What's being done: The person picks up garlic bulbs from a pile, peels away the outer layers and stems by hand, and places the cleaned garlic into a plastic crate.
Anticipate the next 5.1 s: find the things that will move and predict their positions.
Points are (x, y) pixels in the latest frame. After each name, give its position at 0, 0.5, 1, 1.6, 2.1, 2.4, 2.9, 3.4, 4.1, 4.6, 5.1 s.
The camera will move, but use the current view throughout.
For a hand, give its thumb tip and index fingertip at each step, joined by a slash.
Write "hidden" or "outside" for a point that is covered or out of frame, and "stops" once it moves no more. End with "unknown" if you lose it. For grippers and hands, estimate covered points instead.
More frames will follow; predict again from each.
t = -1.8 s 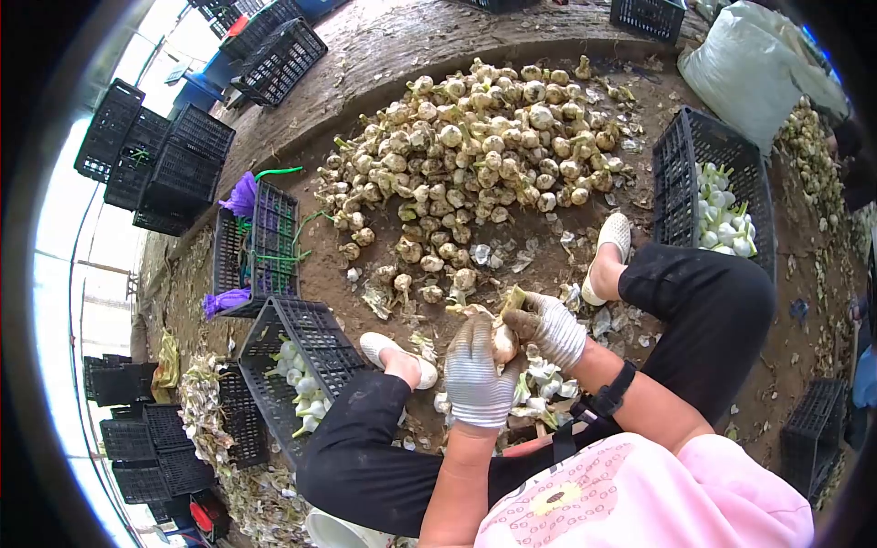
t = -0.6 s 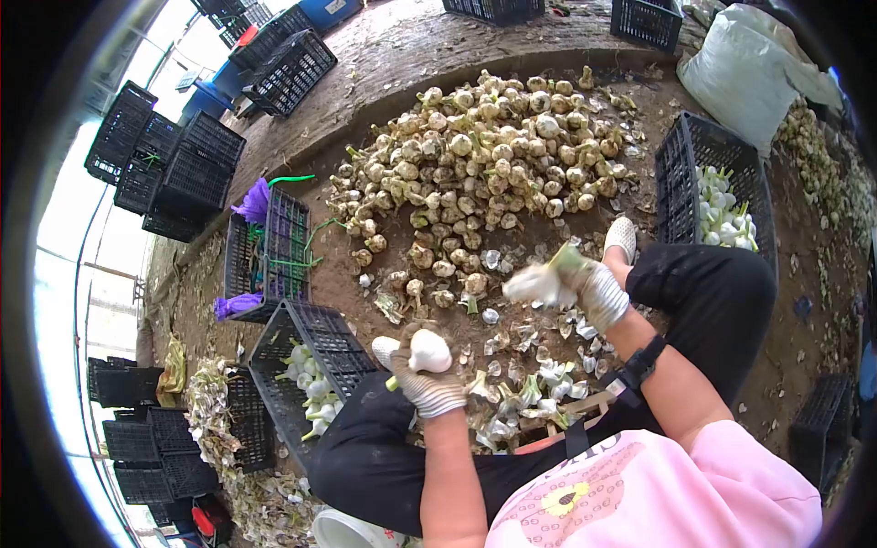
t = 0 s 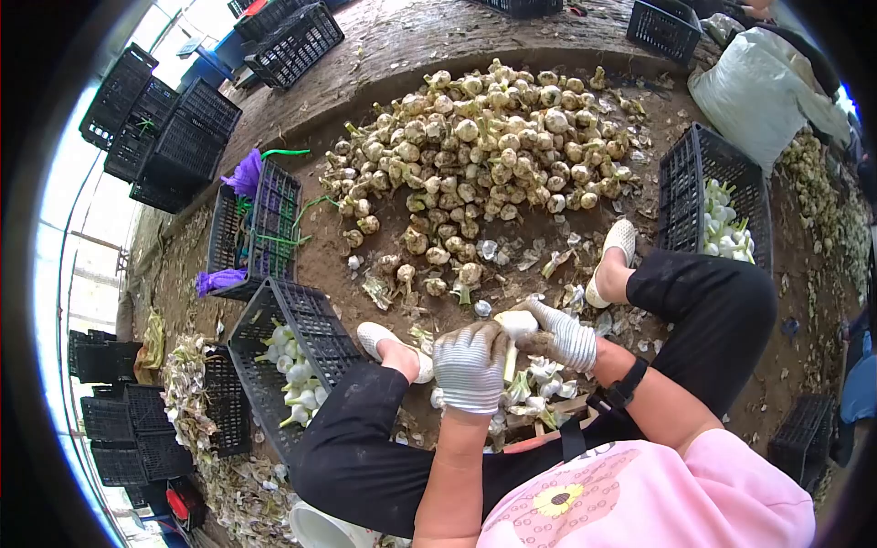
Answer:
garlic bulb with stem: (515, 326) (512, 336) (494, 346) (506, 331) (498, 344) (394, 337) (318, 352) hidden hidden hidden hidden
garlic bulb with stem: (470, 274) (470, 274) (470, 274) (470, 274) (470, 274) (470, 274) (470, 274) (472, 269) (510, 345) (496, 349) (479, 344)
left hand: (501, 335)/(494, 328) (498, 340)/(489, 337) (466, 330)/(462, 332) (390, 339)/(392, 333) (448, 338)/(422, 308) (389, 343)/(383, 327) (409, 317)/(404, 314) (481, 269)/(465, 257) (535, 357)/(495, 322) (510, 352)/(486, 328) (469, 326)/(465, 314)
right hand: (513, 342)/(508, 318) (515, 351)/(504, 324) (511, 362)/(496, 328) (536, 332)/(500, 332) (520, 344)/(494, 337) (525, 315)/(509, 317) (567, 265)/(548, 266) (547, 276)/(537, 282) (517, 329)/(514, 321) (518, 338)/(510, 329) (516, 329)/(508, 326)

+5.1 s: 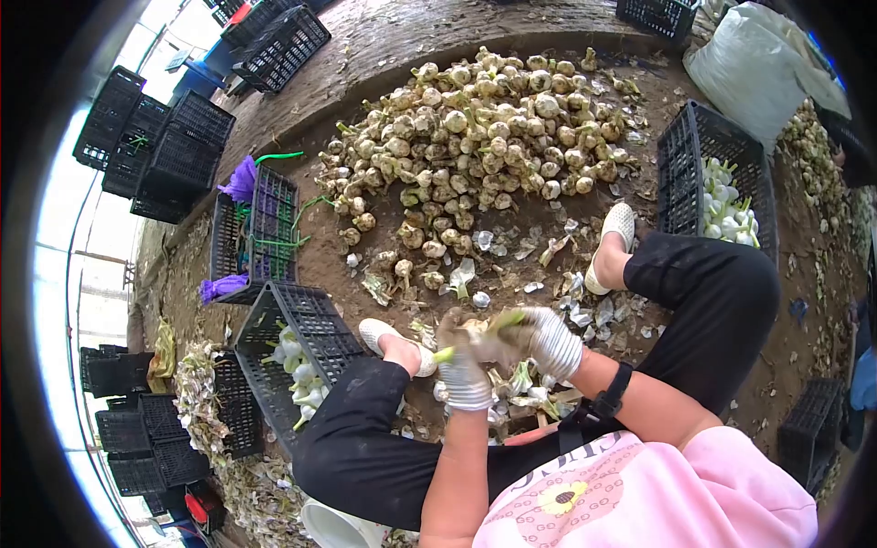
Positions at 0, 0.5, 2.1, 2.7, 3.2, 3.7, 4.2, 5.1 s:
garlic bulb with stem: (469, 340) (499, 319) (359, 350) hidden hidden hidden hidden hidden
garlic bulb with stem: (385, 259) (385, 259) (385, 259) (385, 258) (407, 281) (490, 319) (496, 327) (464, 329)
left hand: (456, 322)/(453, 310) (485, 338)/(459, 309) (339, 357)/(353, 335) (389, 263)/(372, 247) (400, 271)/(399, 271) (513, 335)/(476, 296) (507, 340)/(482, 309) (459, 352)/(441, 308)
right hand: (504, 323)/(497, 320) (504, 333)/(494, 308) (510, 320)/(494, 322) (516, 293)/(509, 298) (492, 301)/(491, 289) (514, 298)/(507, 295) (513, 304)/(508, 305) (499, 351)/(489, 319)

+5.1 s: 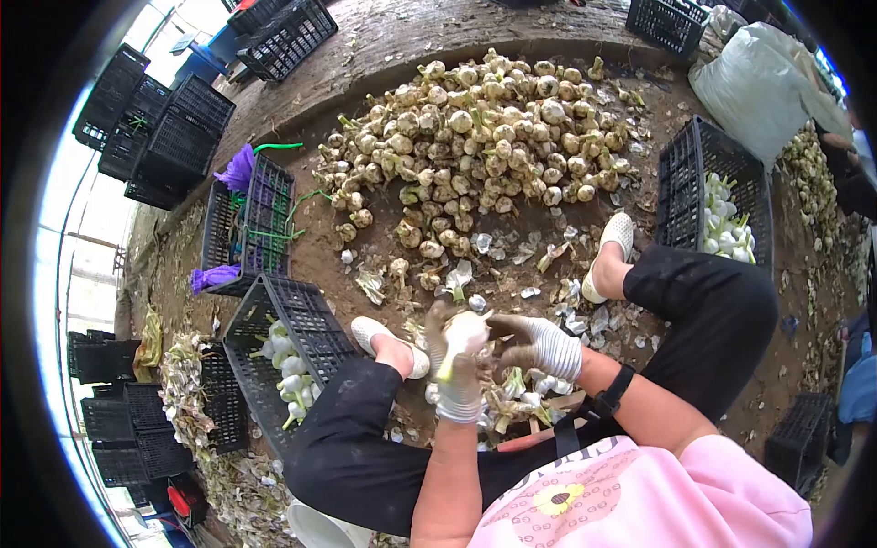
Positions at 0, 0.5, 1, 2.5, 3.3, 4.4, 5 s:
garlic bulb with stem: (466, 333) (502, 334) (499, 342) (511, 333) (495, 327) (781, 260) hidden
left hand: (466, 357)/(444, 310) (481, 340)/(479, 335) (467, 344)/(455, 334) (440, 332)/(432, 321) (476, 328)/(476, 316) (454, 279)/(458, 273) (516, 281)/(523, 283)
right hand: (503, 356)/(491, 323) (505, 353)/(498, 323) (515, 361)/(489, 320) (535, 339)/(488, 313) (509, 335)/(492, 333) (776, 312)/(768, 298) (807, 466)/(812, 454)

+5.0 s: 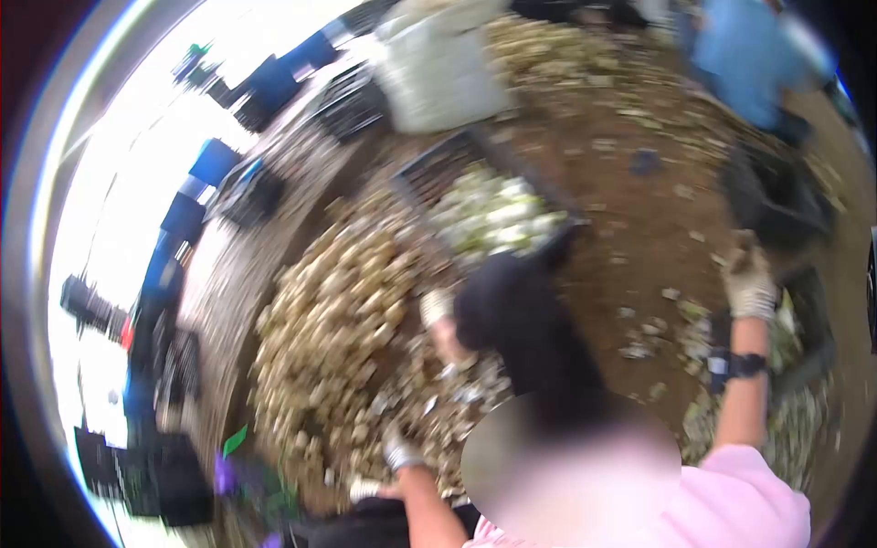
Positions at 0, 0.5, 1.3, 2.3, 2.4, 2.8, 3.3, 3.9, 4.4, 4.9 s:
large garlic bulb with green stem: hidden hidden hidden hidden hidden hidden hidden (283, 381) (294, 401) (294, 401)
left hand: (387, 421)/(396, 416) (402, 462)/(405, 459) (411, 466)/(416, 463) (413, 463)/(415, 461) (399, 458)/(401, 454) (377, 449)/(377, 442) (310, 416)/(301, 421) (283, 382)/(271, 382) (335, 408)/(323, 414) (351, 405)/(333, 400)
right hand: (747, 246)/(738, 233) (364, 365)/(364, 382) (686, 207)/(673, 210) (401, 194)/(382, 215) (372, 202)/(355, 228) (258, 245)/(236, 262) (376, 399)/(377, 408) (400, 400)/(405, 405) (392, 414)/(393, 419) (397, 401)/(399, 405)

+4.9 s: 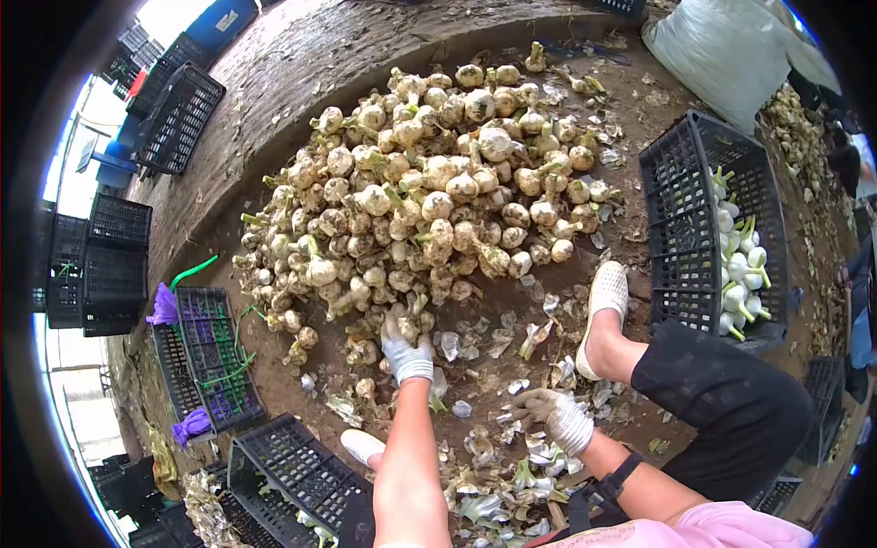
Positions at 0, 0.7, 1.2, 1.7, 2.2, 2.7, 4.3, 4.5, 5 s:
garlic bulb with stem: (408, 326) (492, 513) (512, 543) outside (466, 541) outside outside outside hidden
left hand: (415, 331)/(391, 311) (508, 514)/(470, 512) (523, 540)/(501, 547) outside/(484, 529) (425, 546)/(444, 519) outside/(486, 537) outside (338, 534)/(343, 524) (327, 269)/(301, 285)
right hand: (527, 403)/(518, 402) (509, 498)/(497, 482) (513, 515)/(511, 507) outside/(518, 537) (568, 487)/(559, 474) outside/(513, 511) (515, 510)/(498, 499) (512, 498)/(498, 492) (528, 432)/(520, 432)

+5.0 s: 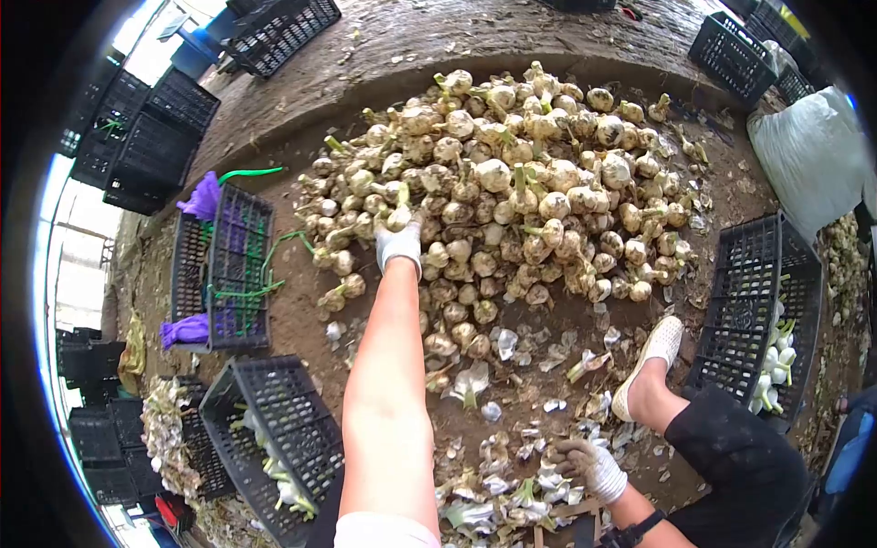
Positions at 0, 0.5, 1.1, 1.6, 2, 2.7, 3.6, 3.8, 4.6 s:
large garlic bulb with green stem: (399, 218) (503, 429) (549, 540) outside (517, 547) outside outside outside outside
left hand: (419, 223)/(378, 229) (520, 437)/(479, 406) (552, 542)/(539, 539) outside/(529, 521) (518, 537)/(505, 519) outside/(438, 519) (493, 533)/(491, 527) (481, 545)/(480, 537) outside/(456, 537)
right hand: (570, 452)/(558, 450) (580, 462)/(568, 448) (567, 518)/(559, 503) (584, 545)/(573, 528) (600, 508)/(593, 491) (577, 540)/(573, 499) outside/(557, 547) outside/(543, 536) outside/(545, 544)

